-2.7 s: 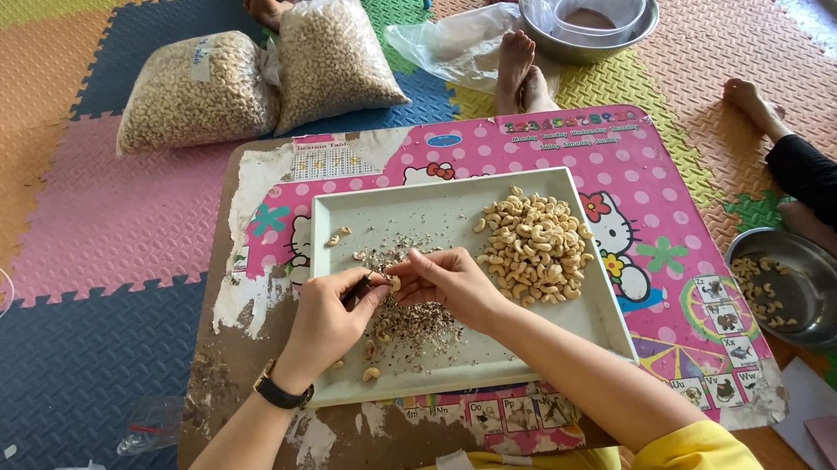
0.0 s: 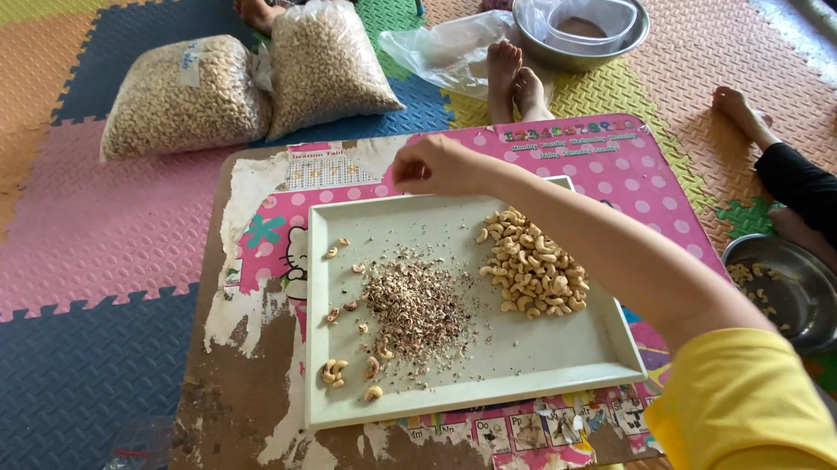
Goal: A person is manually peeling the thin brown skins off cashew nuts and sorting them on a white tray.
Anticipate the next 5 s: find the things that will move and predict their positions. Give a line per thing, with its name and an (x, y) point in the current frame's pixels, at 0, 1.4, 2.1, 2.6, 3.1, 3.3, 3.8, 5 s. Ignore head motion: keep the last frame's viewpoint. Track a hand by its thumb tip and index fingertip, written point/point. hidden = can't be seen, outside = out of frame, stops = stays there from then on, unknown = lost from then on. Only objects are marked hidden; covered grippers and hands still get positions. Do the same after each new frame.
small black peeling knife: hidden hidden hidden hidden (384, 309) (379, 308) (387, 311) (348, 324)
cashew nut with brown skin patches: (331, 252) (331, 252) (367, 264) (399, 275) (403, 288) (398, 285) (401, 291) (406, 285)
right hand: (403, 191)/(397, 182) (403, 234)/(393, 235) (339, 246)/(339, 239) (411, 274)/(396, 268) (417, 285)/(403, 278) (419, 287)/(408, 278) (416, 293)/(404, 280) (417, 284)/(406, 274)

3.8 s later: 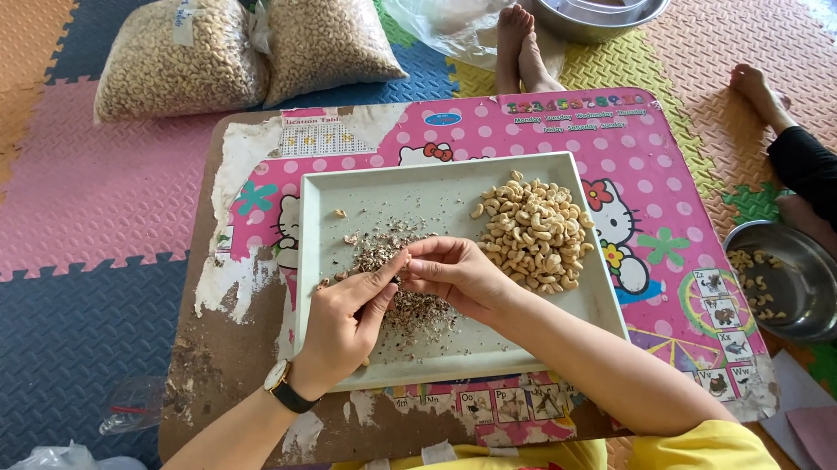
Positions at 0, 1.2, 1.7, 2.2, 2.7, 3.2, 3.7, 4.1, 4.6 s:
small black peeling knife: (390, 281) (350, 291) (349, 283) stops
cashew nut with brown skin patches: (404, 264) (410, 259) (413, 247) (407, 254) stops
left hand: (394, 293)/(407, 253) (387, 280)/(413, 251) (382, 268)/(417, 241) (392, 270)/(415, 238) (388, 266)/(413, 236) stops
right hand: (419, 266)/(408, 253) (420, 259)/(411, 248) (426, 249)/(418, 238) (422, 254)/(410, 244) stops

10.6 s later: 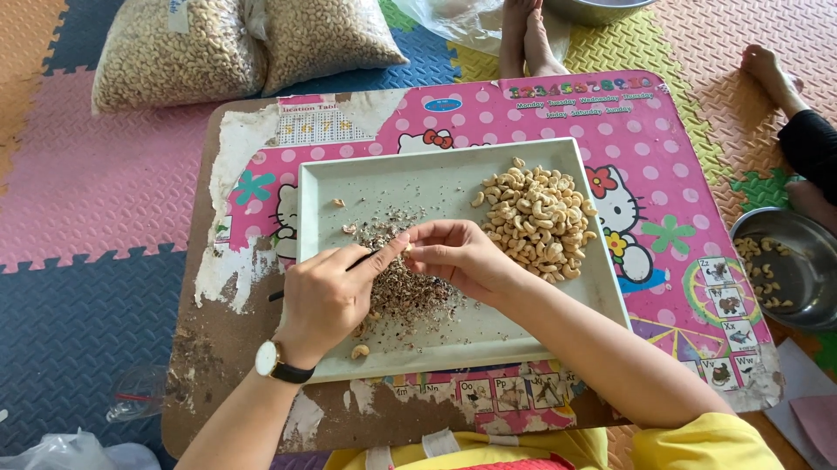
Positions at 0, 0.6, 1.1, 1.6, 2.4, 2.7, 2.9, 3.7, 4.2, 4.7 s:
left hand: (374, 254)/(404, 237) (380, 259)/(409, 236) (379, 254)/(402, 227) (390, 263)/(409, 241) (386, 266)/(411, 246) (381, 266)/(413, 245) (381, 265)/(411, 245) (384, 266)/(411, 248) (389, 266)/(416, 245) (380, 266)/(417, 246)

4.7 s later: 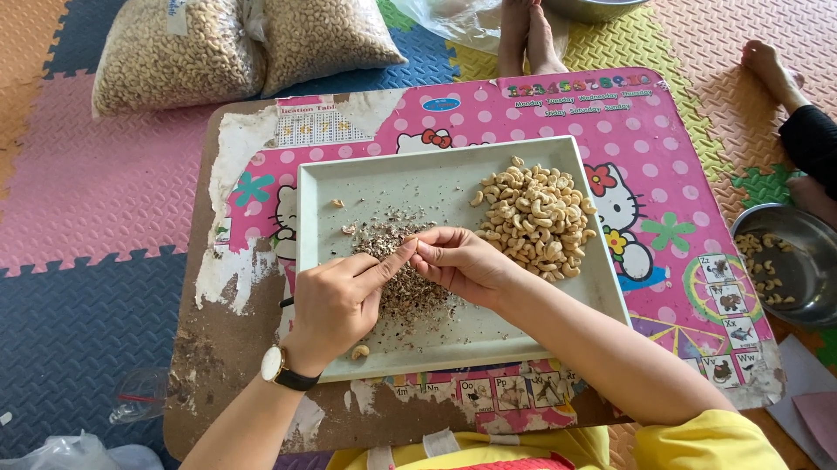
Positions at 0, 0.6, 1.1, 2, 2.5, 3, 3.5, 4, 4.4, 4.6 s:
left hand: (380, 267)/(417, 247) (389, 260)/(414, 236) (394, 268)/(417, 245) (386, 262)/(407, 237) stops
right hand: (424, 245)/(416, 238) (422, 247)/(413, 239) (422, 249)/(410, 244) (418, 254)/(411, 234) (417, 254)/(414, 234) (411, 258)/(411, 233) stops

